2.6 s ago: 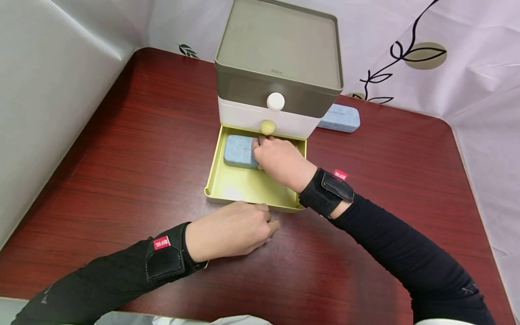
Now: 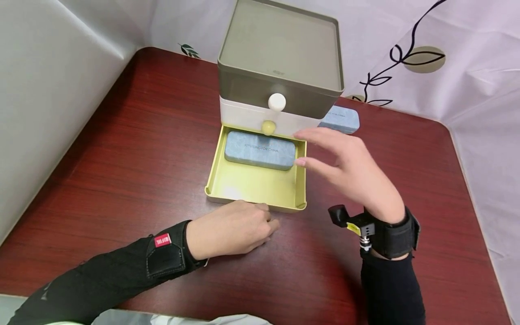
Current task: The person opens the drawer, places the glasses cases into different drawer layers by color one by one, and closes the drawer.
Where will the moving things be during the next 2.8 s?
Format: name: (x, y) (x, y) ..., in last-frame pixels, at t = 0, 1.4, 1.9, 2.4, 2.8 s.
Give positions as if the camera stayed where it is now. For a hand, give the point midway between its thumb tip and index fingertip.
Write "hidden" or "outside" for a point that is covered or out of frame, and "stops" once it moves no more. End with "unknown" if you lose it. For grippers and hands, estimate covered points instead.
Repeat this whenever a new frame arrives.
right hand: (294, 151) (335, 132) (336, 122) (329, 119) unknown

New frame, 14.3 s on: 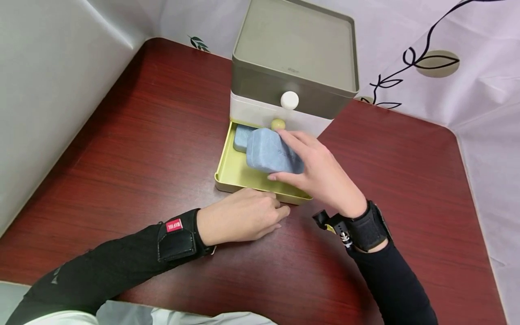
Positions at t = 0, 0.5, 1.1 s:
light blue glasses case: (277, 153) (269, 164) hidden
right hand: (270, 154) (257, 163) unknown

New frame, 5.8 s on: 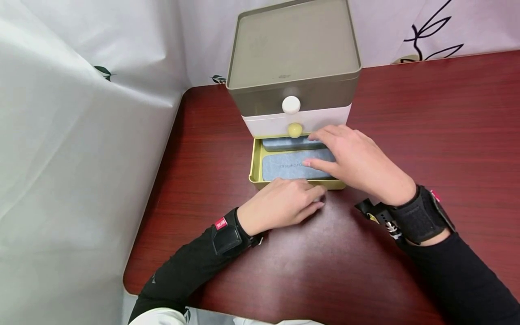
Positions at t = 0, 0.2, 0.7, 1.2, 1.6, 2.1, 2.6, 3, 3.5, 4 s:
yellow-green drawer: (297, 156) (297, 155) (296, 154) (296, 151) (296, 150) (296, 149) (295, 148) (295, 147) (294, 144) hidden
left hand: (317, 205) (317, 203) (317, 192) (318, 182) (317, 179) (315, 176) (312, 173) (310, 170) (311, 167) unknown

